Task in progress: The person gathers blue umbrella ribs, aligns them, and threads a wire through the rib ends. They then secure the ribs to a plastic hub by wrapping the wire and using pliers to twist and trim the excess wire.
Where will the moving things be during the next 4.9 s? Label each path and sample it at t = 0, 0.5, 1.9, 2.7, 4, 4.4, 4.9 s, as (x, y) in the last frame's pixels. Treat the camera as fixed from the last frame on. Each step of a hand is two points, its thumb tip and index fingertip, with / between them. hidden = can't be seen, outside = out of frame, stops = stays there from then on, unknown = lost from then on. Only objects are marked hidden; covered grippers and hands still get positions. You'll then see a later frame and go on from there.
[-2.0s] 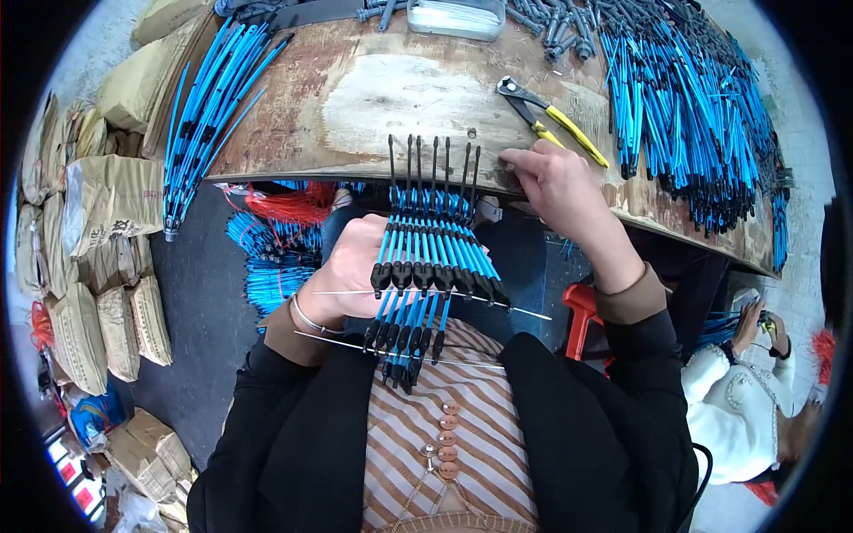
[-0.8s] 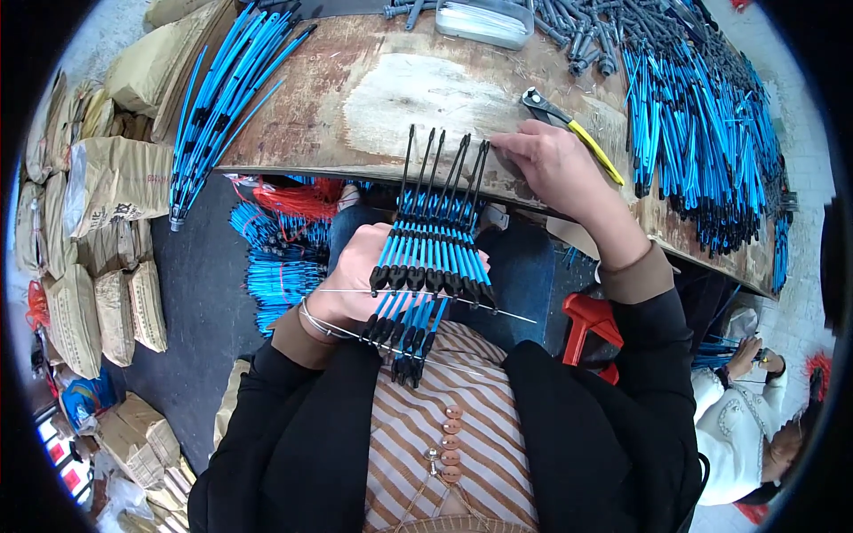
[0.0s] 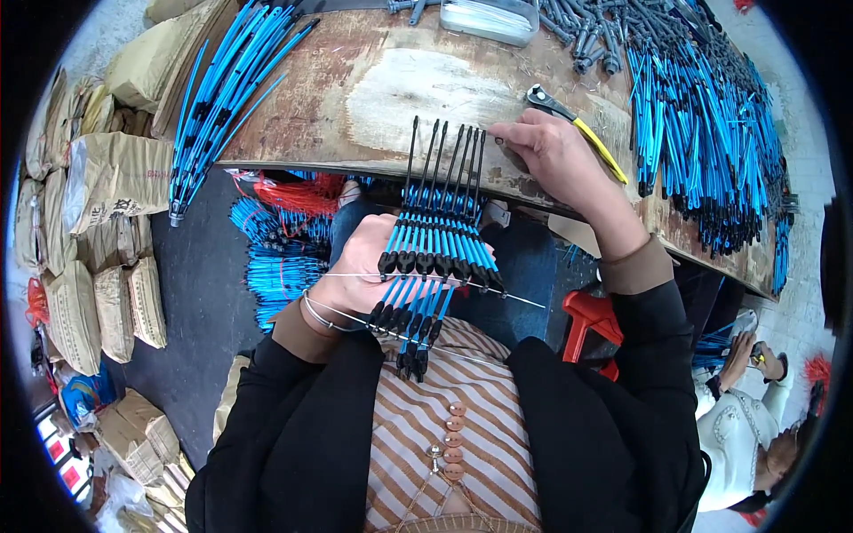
bundle of blue umbrella ribs: (435, 245) (424, 243) (412, 239) (418, 234) (415, 226) stops
thin metal wire: hidden hidden hidden hidden (452, 108) (449, 106) (428, 99)
left hand: (440, 288)/(439, 276) (433, 273)/(418, 268) (420, 253)/(424, 242) (423, 236)/(437, 226) (394, 208)/(437, 212) (382, 197)/(447, 213) (410, 232)/(440, 205)
right hand: (516, 141)/(497, 133) (503, 135)/(486, 126) (479, 132)/(454, 129) (494, 130)/(486, 130) (491, 124)/(480, 123) (487, 122)/(474, 119) (471, 121)/(444, 116)

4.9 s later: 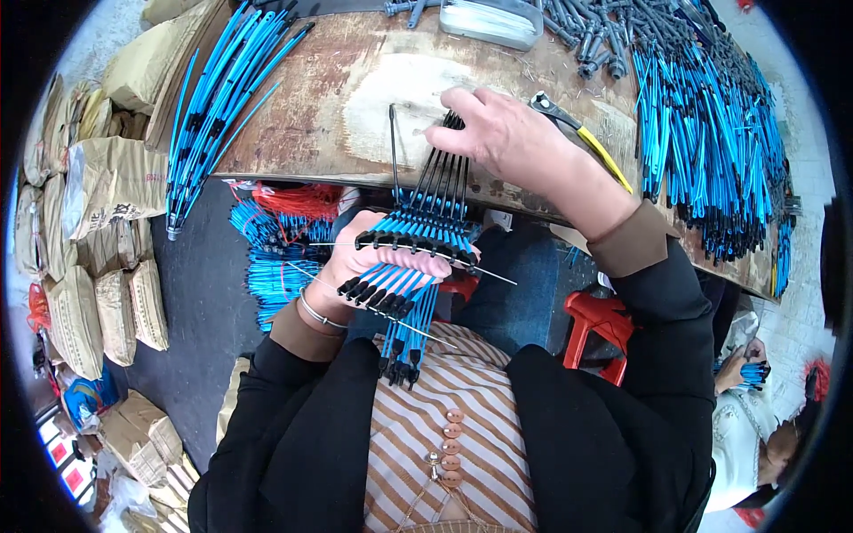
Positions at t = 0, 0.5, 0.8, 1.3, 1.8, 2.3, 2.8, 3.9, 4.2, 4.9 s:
bundle of blue umbrella ribs: (417, 240) (407, 236) (405, 235) (403, 234) (399, 233) (454, 383) (451, 320) (456, 310) (457, 308) (467, 290)
thin metal wire: (426, 108) (414, 104) (412, 104) (409, 103) (407, 101) (413, 277) (444, 265) (481, 263) (482, 262) (477, 251)
left hand: (409, 249)/(440, 217) (377, 227)/(429, 222) (396, 221)/(440, 224) (395, 238)/(432, 219) (394, 249)/(426, 235) (444, 403)/(457, 404) (465, 344)/(476, 339) (443, 295)/(453, 266) (434, 283)/(443, 260) (642, 486)/(612, 511)
right hand: (471, 130)/(443, 126) (456, 124)/(439, 127) (445, 127)/(437, 126) (451, 122)/(436, 123) (441, 124)/(416, 122) (455, 288)/(435, 288) (478, 320)/(457, 303) (442, 299)/(467, 276) (448, 290)/(466, 269) (445, 280)/(465, 263)

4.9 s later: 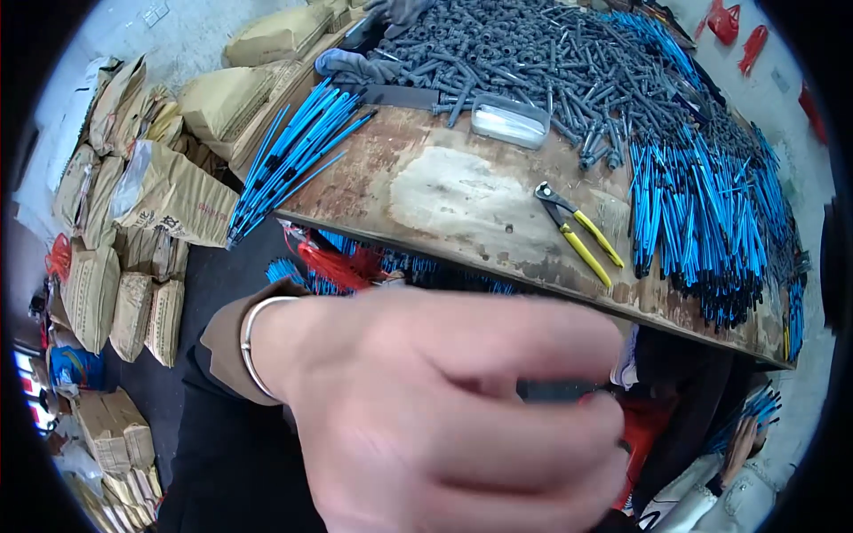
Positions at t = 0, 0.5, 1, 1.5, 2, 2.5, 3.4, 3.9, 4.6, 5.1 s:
bundle of blue umbrella ribs: (476, 348) (483, 342) (470, 351) (463, 346) (459, 350) (461, 341) (459, 342) (450, 346) (448, 356) (449, 355)
grey plastic hub: hidden hidden (447, 130) (434, 277) (445, 283) (452, 277) (444, 288) (434, 289) (426, 298) (434, 301)
thin metal wire: (489, 315) (488, 313) (479, 316) (484, 297) (479, 294) (480, 290) (473, 289) (462, 286) stops
left hand: (597, 396)/(576, 439) (421, 59)/(425, 41) (438, 131)/(443, 101) (424, 282)/(442, 246) (430, 283)/(451, 254) (449, 315)/(460, 263) (438, 314)/(445, 272) (430, 316)/(436, 280) (422, 322)/(434, 282) (435, 320)/(453, 279)
right hand: (459, 345)/(479, 334) (470, 336)/(490, 323) (456, 346)/(479, 328) (456, 336)/(474, 319) (452, 334)/(470, 315) (452, 327)/(474, 307) (451, 325)/(467, 311) (442, 324)/(461, 305) (445, 325)/(453, 322) (447, 323)/(452, 330)

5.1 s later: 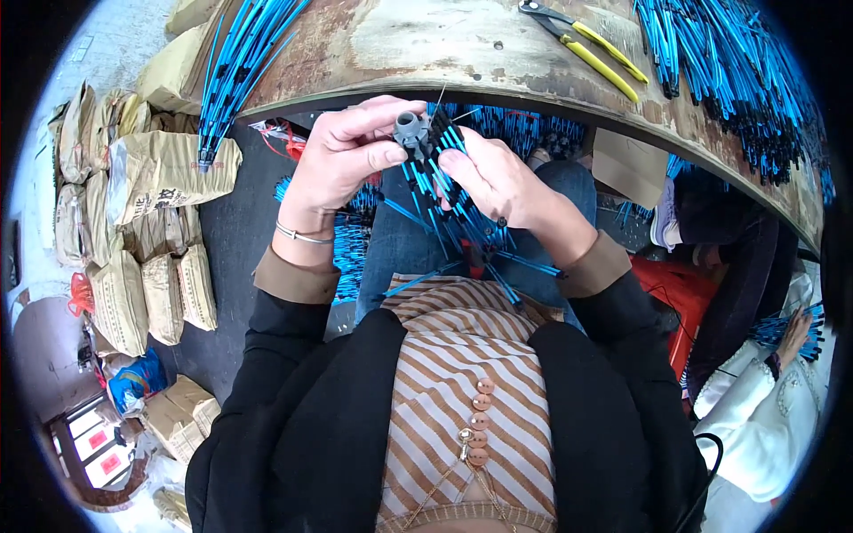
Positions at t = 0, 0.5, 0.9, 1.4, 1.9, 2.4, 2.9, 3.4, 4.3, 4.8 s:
bundle of blue umbrella ribs: (450, 197) (447, 185) (425, 195) (423, 202) (419, 217) (398, 223) (413, 234) (398, 226) (413, 228) (455, 228)
grey plastic hub: (411, 131) (415, 96) (383, 135) (376, 133) (364, 162) (353, 160) (362, 189) (347, 178) (363, 176) (428, 161)
thin metal wire: (439, 107) (441, 89) (418, 129) (401, 115) (391, 141) (379, 148) (389, 181) (400, 188) (419, 200) (432, 182)
left hand: (417, 153)/(426, 99) (420, 119)/(410, 97) (393, 160)/(390, 130) (393, 163)/(385, 125) (392, 181)/(388, 139) (386, 175)/(379, 140) (405, 214)/(399, 160) (394, 177)/(383, 155) (403, 179)/(393, 169) (474, 175)/(470, 154)
right hand: (439, 160)/(450, 171) (438, 134)/(455, 143) (418, 175)/(438, 168) (412, 171)/(435, 169) (407, 185)/(424, 184) (394, 196)/(410, 195) (417, 215)/(414, 206) (401, 211)/(401, 200) (436, 214)/(432, 202) (577, 43)/(593, 12)

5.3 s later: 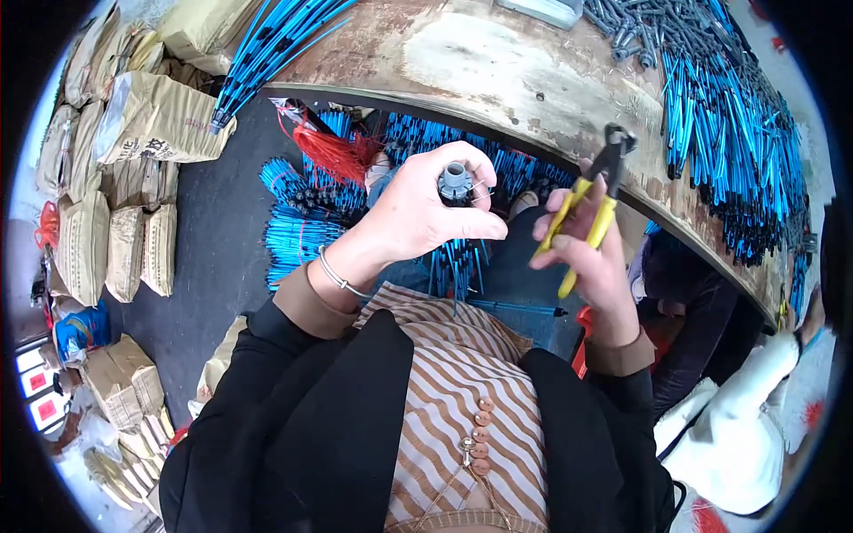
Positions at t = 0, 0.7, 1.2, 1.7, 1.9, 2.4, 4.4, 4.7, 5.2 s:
bundle of blue umbrella ribs: (456, 256) (457, 272) (454, 283) (462, 286) (463, 294) (472, 286) (457, 285) (471, 309) (475, 308)
yellow-handled pliers: (590, 200) (557, 234) (581, 245) (566, 253) (561, 300) (577, 268) (551, 265) (554, 328) (557, 322)
grey plastic hub: (456, 181) (467, 196) (492, 209) (482, 218) (498, 233) (499, 221) (474, 210) (497, 251) (500, 245)
thin metal wire: (485, 193) (489, 205) (516, 214) (502, 227) (517, 244) hidden hidden hidden hidden
left hand: (499, 230)/(493, 186) (513, 263)/(505, 205) (522, 273)/(527, 221) (508, 285)/(525, 232) (515, 295)/(537, 246) (523, 268)/(531, 240) (500, 274)/(511, 220) (503, 313)/(530, 261) (513, 305)/(530, 262)
right hand: (562, 227)/(571, 162) (584, 262)/(566, 215) (586, 347)/(565, 278) (586, 355)/(565, 303) (597, 370)/(557, 331) (604, 307)/(590, 254) (582, 298)/(569, 248) (573, 378)/(543, 336) (572, 377)/(549, 312)

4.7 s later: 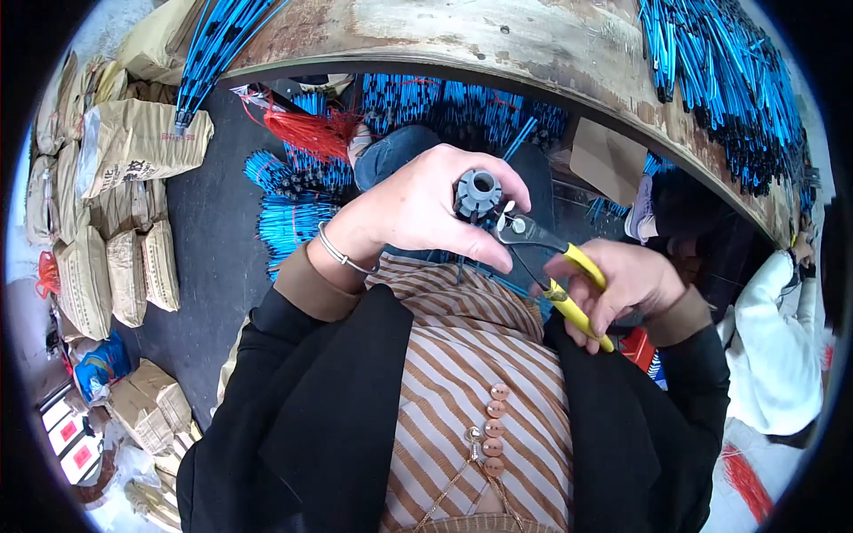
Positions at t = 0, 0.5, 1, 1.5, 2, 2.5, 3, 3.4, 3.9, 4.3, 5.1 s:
bundle of blue umbrella ribs: (460, 260) (464, 258) (465, 249) (457, 245) (451, 242) (462, 251) (454, 226) (429, 201) (413, 210) (518, 208) (489, 268)
yellow-handled pliers: (556, 269) (559, 263) (565, 241) (559, 217) (545, 218) (566, 229) (533, 206) (604, 58) (597, 71) stops
grey plastic hub: (477, 192) (480, 185) (484, 171) (481, 165) (464, 160) (450, 171) (431, 138) (373, 121) hidden hidden hidden
left hand: (495, 259)/(517, 197) (505, 249)/(517, 199) (506, 247)/(517, 198) (512, 226)/(513, 183) (499, 216)/(496, 182) (488, 231)/(489, 195) (479, 202)/(477, 159) (429, 153)/(431, 112) (227, 149)/(247, 141) (372, 128)/(396, 128) (452, 259)/(469, 245)
right hand: (586, 323)/(547, 281) (585, 323)/(550, 254) (598, 296)/(575, 245) (604, 264)/(579, 189) (571, 255)/(553, 219) (609, 265)/(589, 233) (580, 252)/(567, 204) (617, 82)/(631, 58) (510, 259)/(540, 168) (516, 269)/(574, 164) (496, 279)/(488, 226)

